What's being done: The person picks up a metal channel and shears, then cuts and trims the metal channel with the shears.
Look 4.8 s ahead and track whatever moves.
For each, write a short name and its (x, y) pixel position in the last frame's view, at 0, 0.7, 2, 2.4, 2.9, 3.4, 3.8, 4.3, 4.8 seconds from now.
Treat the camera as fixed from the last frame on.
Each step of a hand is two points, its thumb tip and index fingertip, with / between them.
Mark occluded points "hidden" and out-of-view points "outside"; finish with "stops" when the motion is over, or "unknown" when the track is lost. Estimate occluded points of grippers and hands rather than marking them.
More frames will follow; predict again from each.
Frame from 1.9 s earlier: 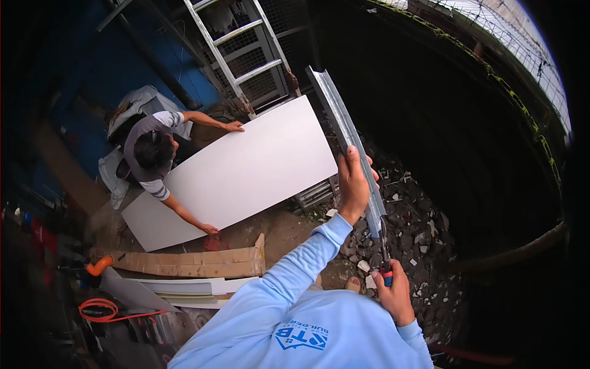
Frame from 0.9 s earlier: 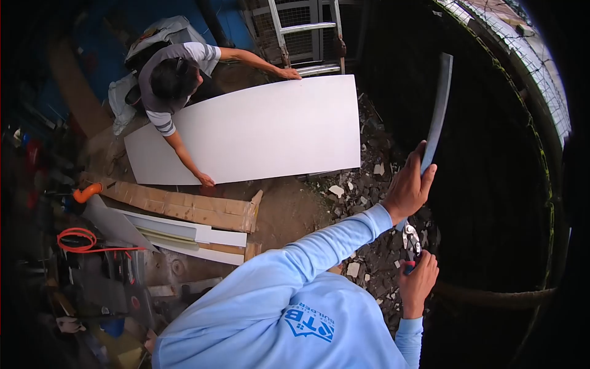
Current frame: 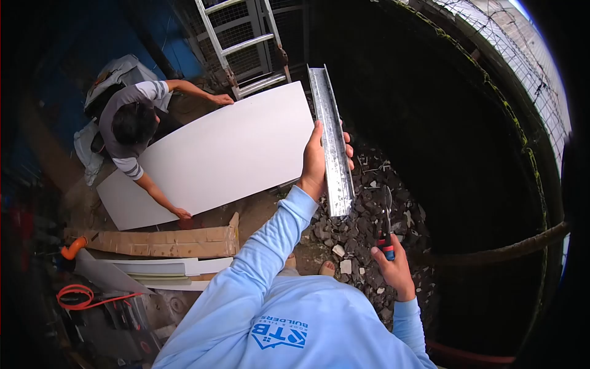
galvanized metal channel: (333, 141) (328, 160) (331, 174) (315, 198) (296, 258) (290, 226) (313, 202) (311, 138) (316, 133)
red and blue handled shears: (387, 233) (377, 247) (389, 229) (396, 208) (349, 207) (347, 205) (334, 238) (371, 240) (368, 241)
left hand: (315, 120)/(341, 123) (315, 135)/(338, 139) (328, 179)/(337, 169) (314, 215)/(316, 219) (324, 256)/(316, 250) (269, 223)/(270, 226) (314, 195)/(321, 194) (302, 125)/(313, 120) (307, 122)/(318, 114)
right hand: (372, 250)/(379, 240) (360, 265)/(369, 248) (385, 232)/(376, 226) (380, 230)/(376, 218) (343, 238)/(340, 219) (337, 226)/(334, 214) (350, 245)/(348, 217) (366, 264)/(371, 258) (365, 267)/(366, 262)

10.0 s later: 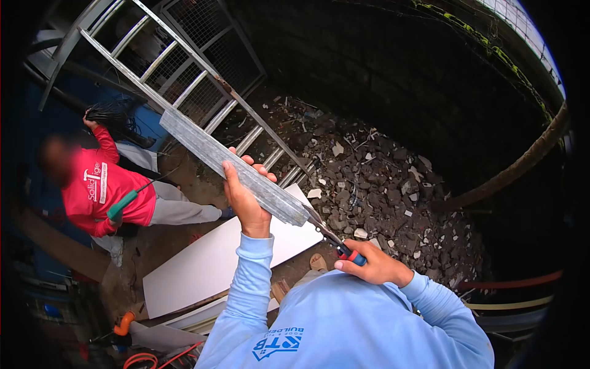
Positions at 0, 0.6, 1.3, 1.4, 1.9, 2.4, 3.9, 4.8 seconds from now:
galvanized metal channel: (234, 171) (232, 168) (235, 168) (235, 162) (257, 148) (273, 161) (295, 164) (312, 136)
red and blue handled shears: (336, 241) (337, 236) (338, 238) (339, 238) (350, 239) (336, 254) (344, 247) (395, 190)
left hand: (223, 164)/(233, 149) (220, 166)/(228, 148) (226, 167)/(236, 149) (229, 164)/(238, 145) (243, 133)/(266, 127) (254, 142)/(286, 136) (286, 148)/(308, 149) (312, 127)/(317, 128)
right hand: (336, 266)/(341, 261) (339, 264)/(343, 255) (337, 265)/(345, 257) (338, 265)/(345, 254) (360, 268)/(356, 243) (348, 283)/(339, 250) (355, 274)/(356, 248) (382, 207)/(387, 210)

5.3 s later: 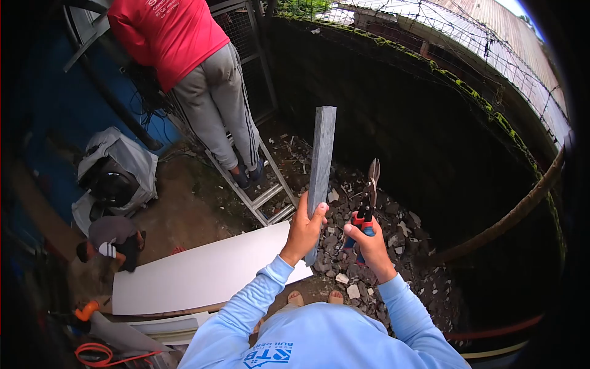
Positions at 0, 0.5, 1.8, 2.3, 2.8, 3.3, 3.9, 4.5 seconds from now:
galvanized metal channel: (318, 184) (327, 219) (267, 249) (269, 231) (253, 234) (238, 266) (196, 271) (193, 259)
red and blue handled shears: (367, 208) (360, 195) (308, 247) (311, 237) (308, 258) (295, 246) (317, 255) (318, 242)
left hand: (324, 205)/(319, 192) (312, 250)/(307, 231) (235, 268)/(231, 257) (219, 248)/(223, 227) (241, 216)/(238, 199) (227, 227)/(233, 216) (246, 245)/(249, 244) (253, 242)/(251, 244)
right hand: (346, 227)/(353, 216) (342, 210)/(345, 204) (316, 227)/(307, 233) (319, 219)/(307, 225) (312, 239)/(306, 250) (292, 271)/(302, 257) (332, 274)/(330, 245) (334, 257)/(331, 230)

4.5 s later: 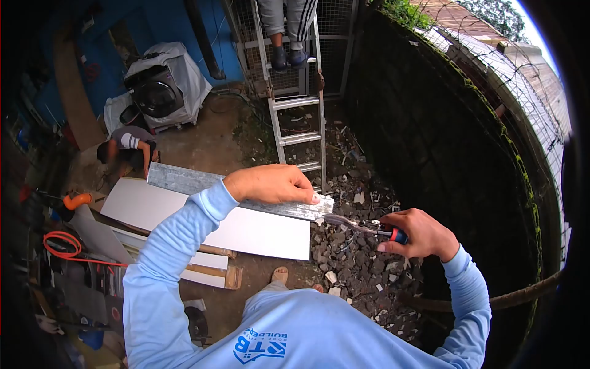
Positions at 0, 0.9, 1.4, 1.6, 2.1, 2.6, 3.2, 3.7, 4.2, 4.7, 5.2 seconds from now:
galvanized metal channel: (240, 193) (244, 195) (243, 195) (244, 195) (241, 192) (239, 198) (261, 213) (278, 223) (285, 237) (270, 240) (266, 210)
red and blue handled shears: (371, 230) (370, 224) (371, 228) (371, 226) (370, 232) (367, 230) (357, 222) (351, 227) (351, 237) (328, 261) (298, 209)
left hand: (317, 203)/(306, 203) (317, 206)/(305, 210) (315, 200)/(307, 202) (316, 203)/(308, 202) (318, 209)/(308, 205) (313, 197)/(303, 194) (309, 181)/(306, 183) (308, 188)/(308, 196) (312, 204)/(309, 206) (264, 207)/(266, 204) (267, 180)/(268, 174)
right hand: (380, 250)/(384, 225) (387, 241)/(395, 219) (384, 250)/(385, 227) (384, 250)/(385, 224) (385, 257)/(389, 241) (378, 254)/(379, 229) (352, 244)/(364, 217) (346, 247)/(359, 223) (347, 257)/(361, 235) (321, 279)/(330, 272) (282, 226)/(291, 223)

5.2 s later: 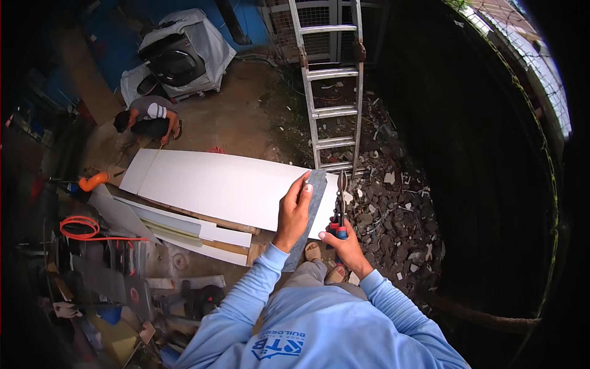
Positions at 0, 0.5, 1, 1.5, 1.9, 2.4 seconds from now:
galvanized metal channel: (306, 220) (285, 206) (307, 180) (380, 176) (414, 236) (416, 234)
red and blue handled shears: (340, 212) (313, 201) (319, 165) (388, 166) (422, 227) (421, 229)
left hand: (309, 184)/(310, 173) (267, 169)/(277, 168) (260, 151)/(279, 141) (285, 179)/(293, 192) (274, 262)/(276, 266) (300, 197)/(299, 200)
right hand: (321, 234)/(330, 226) (298, 222)/(302, 208) (318, 203)/(315, 188) (379, 187)/(387, 171) (409, 235)/(414, 237) (411, 237)/(416, 239)

